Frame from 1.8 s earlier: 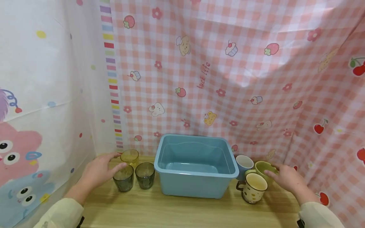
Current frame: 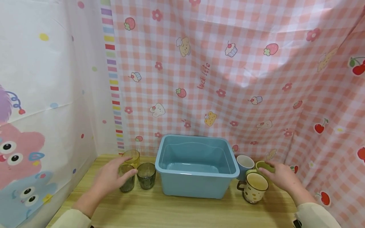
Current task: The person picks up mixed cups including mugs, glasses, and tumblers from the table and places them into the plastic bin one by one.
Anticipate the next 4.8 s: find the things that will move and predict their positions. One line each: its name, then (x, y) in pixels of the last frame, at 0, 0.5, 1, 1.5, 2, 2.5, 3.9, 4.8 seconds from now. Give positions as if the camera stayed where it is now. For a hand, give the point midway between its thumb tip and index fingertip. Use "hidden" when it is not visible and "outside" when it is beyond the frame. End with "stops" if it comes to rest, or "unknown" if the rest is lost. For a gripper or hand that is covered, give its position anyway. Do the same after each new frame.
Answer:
cream patterned mug with brown handle: (255, 188) (255, 188) (255, 188) (255, 188) (255, 188) (249, 188) (245, 182) (243, 182)
left hand: (136, 160) (144, 164) (151, 167) (156, 170) (158, 173) stops
right hand: (258, 162) (256, 162) (253, 163) (246, 167) (243, 170) (243, 169) (248, 176) (249, 183)

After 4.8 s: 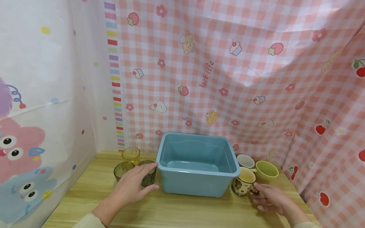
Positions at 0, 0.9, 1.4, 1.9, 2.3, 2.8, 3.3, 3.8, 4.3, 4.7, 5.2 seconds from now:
cream patterned mug with brown handle: (244, 181) (248, 182) (256, 176) (263, 170) (267, 165) (271, 156) (266, 145) (247, 137) (227, 135) (214, 136) (199, 143)
right hand: (249, 182) (255, 182) (263, 178) (271, 172) (275, 167) (280, 158) (272, 145) (253, 136) (236, 136) (224, 136) (209, 140)

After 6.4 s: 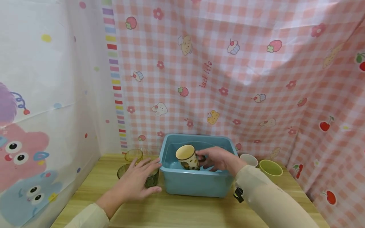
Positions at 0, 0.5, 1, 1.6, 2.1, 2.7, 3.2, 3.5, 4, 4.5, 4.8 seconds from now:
cream patterned mug with brown handle: (188, 158) (185, 161) (183, 164) (181, 166) (181, 167) (181, 167) (182, 167) (182, 167) (178, 167) (175, 167) (175, 167)
right hand: (196, 154) (195, 159) (193, 164) (190, 166) (189, 167) (190, 169) (192, 170) (192, 170) (189, 169) stops

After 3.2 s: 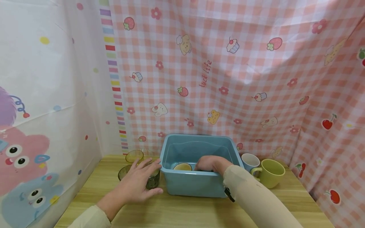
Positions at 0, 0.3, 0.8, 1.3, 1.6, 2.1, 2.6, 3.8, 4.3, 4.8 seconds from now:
cream patterned mug with brown handle: (183, 167) (183, 168) (179, 168) stops
right hand: (193, 171) (193, 170) (190, 170) (187, 170) (187, 170) (188, 166) (195, 159) (204, 151) (210, 148) (213, 148)

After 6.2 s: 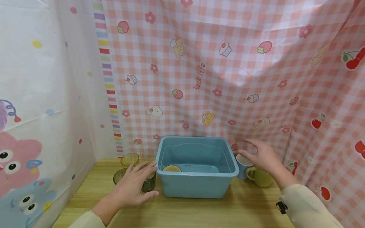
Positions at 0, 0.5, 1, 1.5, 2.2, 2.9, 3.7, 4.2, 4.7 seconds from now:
olive green mug: (263, 177) (263, 177) (263, 177) (263, 177) (263, 177) (265, 170) stops
right hand: (237, 143) (252, 146) (260, 149) (272, 154) (264, 169) (259, 169) (259, 168) (259, 168) (262, 172)

